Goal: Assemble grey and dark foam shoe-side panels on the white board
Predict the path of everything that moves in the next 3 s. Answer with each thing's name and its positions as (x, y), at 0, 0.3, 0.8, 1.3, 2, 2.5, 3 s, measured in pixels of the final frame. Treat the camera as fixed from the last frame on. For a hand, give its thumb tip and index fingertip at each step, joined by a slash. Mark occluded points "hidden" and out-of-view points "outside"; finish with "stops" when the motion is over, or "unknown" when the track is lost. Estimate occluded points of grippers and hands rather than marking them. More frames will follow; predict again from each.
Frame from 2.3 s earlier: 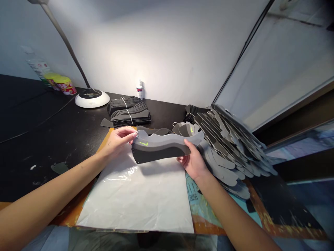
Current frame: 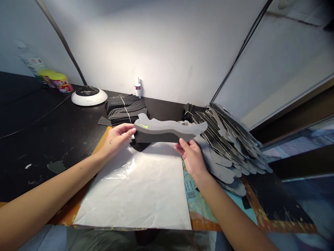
grey and black shoe-side panel with green swoosh: (167, 130) (165, 130) (164, 131) (163, 130) (163, 132) (162, 133) (169, 137)
left hand: (138, 130)/(137, 128) (132, 126)/(133, 123) (133, 127)/(133, 123) (132, 126)/(133, 124) (132, 127)/(131, 125) (134, 128)/(130, 133) (140, 136)/(136, 145)
right hand: (179, 139)/(183, 143) (171, 145)/(175, 143) (173, 142)/(176, 145) (173, 143)/(176, 145) (172, 145)/(174, 146) (174, 145)/(177, 151) (172, 143)/(171, 157)

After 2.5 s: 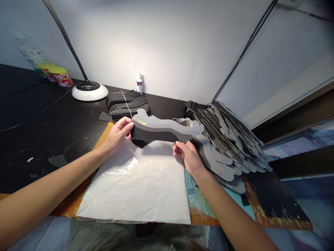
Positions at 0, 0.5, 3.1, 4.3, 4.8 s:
grey and black shoe-side panel with green swoosh: (164, 129) (170, 134) hidden (193, 138) (191, 140)
stack of dark foam strips: (144, 142) hidden (160, 130) stops
left hand: (136, 124)/(131, 128) (141, 132)/(137, 141) (153, 135)/(154, 128) (154, 129)/(160, 122) (152, 130)/(157, 126)
right hand: (175, 141)/(178, 148) (174, 140)/(172, 153) unknown

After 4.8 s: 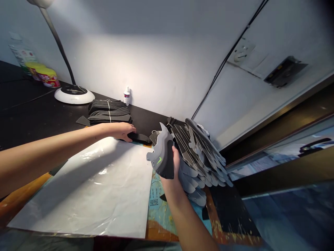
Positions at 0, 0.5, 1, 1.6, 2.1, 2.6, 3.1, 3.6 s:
grey and black shoe-side panel with green swoosh: (163, 151) (154, 153) (131, 172) stops
stack of dark foam strips: (136, 137) (133, 131) (125, 143) (118, 135) (123, 137) (117, 135) (123, 137) (122, 138)
left hand: (129, 139)/(135, 136) (129, 134)/(131, 127) (132, 150)/(130, 153) (127, 150)/(130, 140) (129, 151)/(133, 141) (124, 145)/(126, 139) (127, 150)/(132, 133) (122, 147)/(126, 139)
right hand: (171, 145)/(162, 141) (167, 143)/(160, 142) (134, 152)/(143, 138) (101, 133)/(106, 129) (105, 140)/(119, 116) (101, 140)/(106, 124) (111, 144)/(115, 123) (106, 147)/(112, 126)

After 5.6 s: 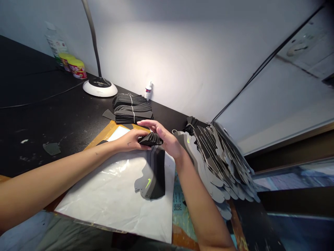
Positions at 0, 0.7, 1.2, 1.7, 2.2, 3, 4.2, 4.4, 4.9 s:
stack of dark foam strips: (150, 140) (149, 142) (148, 141) (146, 141) (150, 138) (155, 138) (149, 144) (162, 134) (153, 132)
left hand: (152, 149)/(152, 142) (152, 149)/(155, 140) (153, 148)/(155, 141) (153, 149)/(155, 143) (155, 152)/(157, 145) (150, 154)/(148, 150) (145, 150)/(155, 151) (155, 149)/(156, 133) (153, 140)/(150, 152)
right hand: (157, 127)/(142, 124) (149, 130)/(139, 126) (152, 127)/(137, 127) (158, 131)/(135, 128) (139, 136)/(139, 131) (165, 120)/(164, 118) (163, 119)/(160, 130) (180, 116)/(174, 126) (176, 116)/(168, 125)

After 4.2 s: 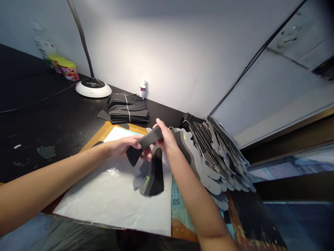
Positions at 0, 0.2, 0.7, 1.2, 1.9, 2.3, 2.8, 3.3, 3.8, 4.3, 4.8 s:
stack of dark foam strips: (145, 142) (158, 132) (148, 130) (138, 120) (137, 116) (135, 111) (146, 131) (147, 125) (140, 125) (138, 124) (137, 123)
left hand: (141, 148)/(151, 149) (151, 147)/(153, 132) (148, 138)/(146, 150) (136, 120)/(140, 129) (130, 119)/(137, 122) (141, 120)/(140, 125) (135, 140)/(137, 138) (142, 145)/(143, 142) (135, 146)/(144, 141) (132, 145)/(140, 139) (131, 145)/(138, 140)
right hand: (158, 117)/(156, 128) (175, 113)/(170, 123) (171, 113)/(164, 122) (158, 117)/(157, 114) (155, 120)/(155, 109) (171, 113)/(160, 108) (149, 118)/(153, 113) (159, 115)/(159, 114) (156, 118)/(156, 112) (154, 121)/(155, 111) (153, 122)/(154, 110)

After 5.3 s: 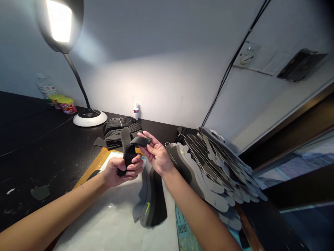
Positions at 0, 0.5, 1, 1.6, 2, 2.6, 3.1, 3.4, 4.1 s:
stack of dark foam strips: (130, 146) (130, 147) (130, 147) (130, 147) (130, 147) (136, 144) (146, 154) (148, 155) (147, 144)
left hand: (126, 170)/(131, 163) (124, 170)/(131, 163) (125, 170)/(131, 162) (124, 169)/(131, 162) (126, 169)/(131, 163) (139, 169)/(139, 165) (141, 170)/(139, 165) (150, 168)/(145, 168) (135, 143)/(137, 145)
right hand: (146, 145)/(145, 133) (146, 145)/(144, 133) (145, 146)/(145, 133) (146, 145)/(145, 133) (147, 145)/(145, 133) (143, 144)/(141, 134) (147, 144)/(148, 146) (151, 142)/(149, 143) (152, 138)/(154, 137)

